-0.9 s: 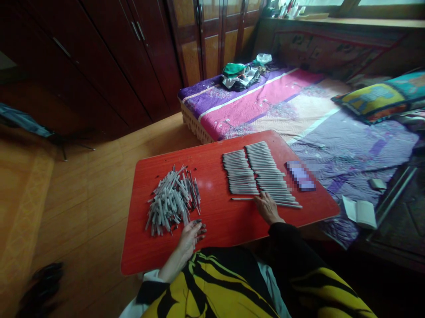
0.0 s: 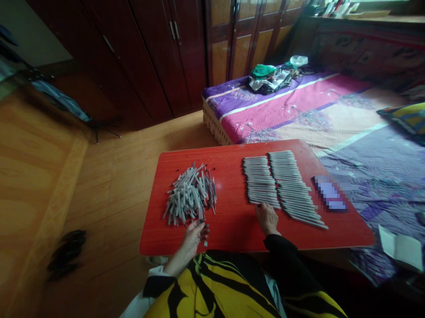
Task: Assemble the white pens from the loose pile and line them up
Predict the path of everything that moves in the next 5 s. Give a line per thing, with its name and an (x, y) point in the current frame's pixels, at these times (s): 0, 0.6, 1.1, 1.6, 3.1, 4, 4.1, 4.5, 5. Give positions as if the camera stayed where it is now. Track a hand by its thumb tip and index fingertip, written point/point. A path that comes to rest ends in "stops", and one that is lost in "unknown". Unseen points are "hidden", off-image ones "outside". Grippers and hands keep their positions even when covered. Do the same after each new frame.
thin black ink refill: hidden hidden hidden hidden (219, 188) (212, 197) (210, 199) (217, 203) (208, 199)
left hand: (205, 224)/(203, 222) (195, 219)/(195, 217) (195, 217)/(194, 215) (198, 211)/(199, 210) (200, 213)/(202, 211) (203, 216)/(205, 213) (203, 216)/(205, 213) (195, 216)/(196, 213) (189, 219)/(190, 216)
right hand: (256, 206)/(258, 208) (203, 190)/(206, 190) (207, 200)/(208, 203) (205, 229)/(205, 232) (213, 199)/(213, 198) (207, 205)/(207, 206) (206, 207)/(205, 208) (213, 204)/(212, 202) (205, 201)/(206, 200)

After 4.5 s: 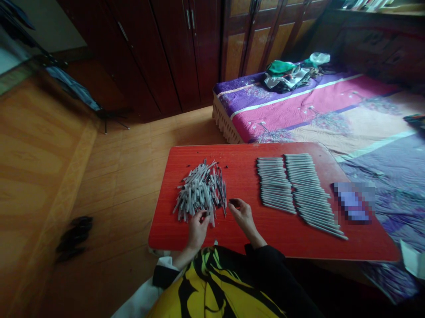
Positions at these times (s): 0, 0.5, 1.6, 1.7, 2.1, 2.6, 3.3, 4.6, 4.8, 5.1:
thin black ink refill: (233, 203) (221, 198) (234, 207) (234, 212) (227, 208) (225, 206) (228, 208) (232, 211) (234, 214) (234, 216)
left hand: (210, 215)/(211, 212) (203, 218)/(204, 214) (213, 218)/(215, 214) (214, 217)/(215, 213) (212, 214)/(213, 211) (213, 215)/(215, 212) (219, 220)/(223, 216) (220, 220)/(222, 218) stops
right hand: (229, 204)/(227, 202) (218, 200)/(218, 199) (229, 206)/(228, 208) (230, 210)/(229, 212) (222, 212)/(222, 210) (220, 206)/(218, 207) (226, 210)/(223, 209) (228, 213)/(226, 211) (229, 213)/(228, 216) (231, 216)/(228, 214)

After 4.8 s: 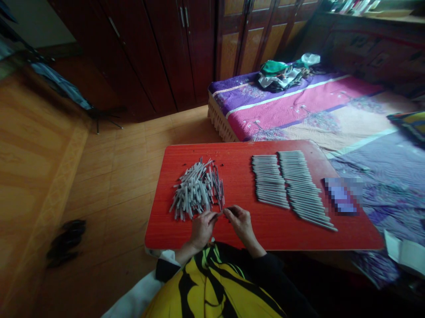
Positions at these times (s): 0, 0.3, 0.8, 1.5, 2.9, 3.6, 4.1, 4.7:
white pen barrel: hidden hidden hidden hidden hidden hidden (191, 201) (204, 207)
thin black ink refill: (230, 210) (231, 212) (234, 217) (235, 217) (235, 217) (232, 216) (228, 212) (221, 218)
left hand: (218, 218)/(220, 215) (217, 219)/(221, 216) (221, 225)/(225, 223) (220, 225)/(224, 223) (220, 225)/(224, 223) (217, 224)/(221, 221) (199, 200)/(198, 199) (200, 200)/(199, 199)
right hand: (225, 209)/(224, 212) (227, 212)/(225, 210) (230, 217)/(228, 219) (231, 218)/(229, 216) (234, 218)/(230, 214) (233, 215)/(233, 211) (226, 212)/(225, 215) (220, 219)/(218, 219)

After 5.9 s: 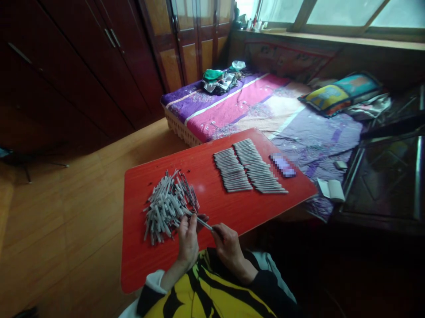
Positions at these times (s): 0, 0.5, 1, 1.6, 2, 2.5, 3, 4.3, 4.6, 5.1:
white pen barrel: (201, 222) (210, 217) (226, 206) (239, 192) stops
left hand: (196, 214)/(196, 214) (214, 215)/(212, 215) (217, 212)/(212, 211) (212, 210)/(208, 210) (207, 214)/(203, 213) (194, 223)/(191, 221) (191, 228)/(187, 227) (202, 220)/(199, 218) (204, 219)/(199, 217) (207, 218)/(203, 215)
right hand: (214, 230)/(210, 232) (225, 224)/(225, 227) (242, 210)/(238, 212) (249, 190)/(247, 193) (245, 191)/(245, 192) (231, 179)/(236, 168) (231, 178)/(236, 167) (260, 186)/(268, 178) (261, 182)/(269, 174) (268, 176)/(277, 172)

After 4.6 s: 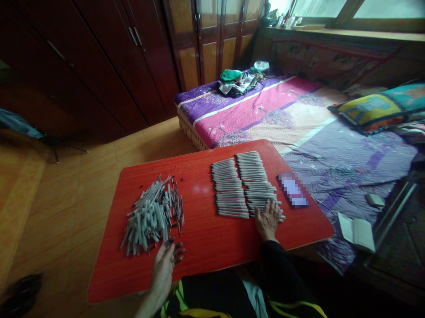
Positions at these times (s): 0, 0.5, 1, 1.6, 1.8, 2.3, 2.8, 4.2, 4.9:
thin black ink refill: hidden hidden hidden hidden hidden hidden (176, 226) (175, 219) (185, 216)
left hand: (177, 245)/(173, 240) (181, 244)/(178, 240) (181, 244)/(179, 239) (182, 244)/(179, 240) (180, 245)/(177, 241) (170, 244)/(169, 241) (140, 242)/(142, 238) (155, 216)/(158, 209) (173, 239)/(177, 234)
right hand: (259, 208)/(271, 201) (269, 203)/(282, 199) (260, 198)/(271, 190) (256, 189)/(266, 180) (257, 188)/(266, 180) (252, 186)/(262, 179) (174, 237)/(179, 234) (181, 230)/(183, 233) (176, 225)/(181, 224)

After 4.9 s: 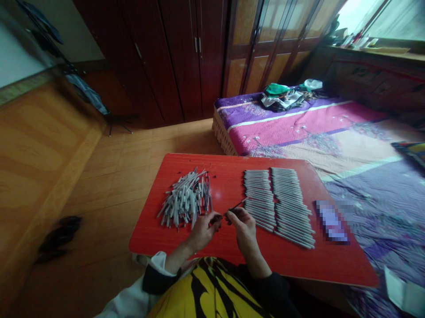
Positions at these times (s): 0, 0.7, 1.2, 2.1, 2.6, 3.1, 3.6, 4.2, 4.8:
thin black ink refill: (236, 207) (233, 206) (222, 214) (205, 199) hidden hidden hidden hidden hidden
pile of white pen barrels: (183, 199) (183, 199) (183, 199) (183, 199) (185, 202) (186, 204) (193, 207) stops
left hand: (221, 222)/(224, 220) (217, 222)/(220, 219) (213, 222)/(216, 222) (185, 216)/(188, 214) (171, 208)/(173, 205) (182, 210)/(182, 204) (193, 214)/(194, 209) (165, 182)/(167, 183) (183, 176)/(185, 172)
right hand: (229, 212)/(230, 212) (223, 212)/(225, 213) (217, 216)/(215, 217) (200, 203)/(201, 199) (180, 185)/(181, 177) (187, 191)/(185, 184) (200, 196)/(199, 187) (216, 180)/(215, 177) (211, 182)/(212, 177)

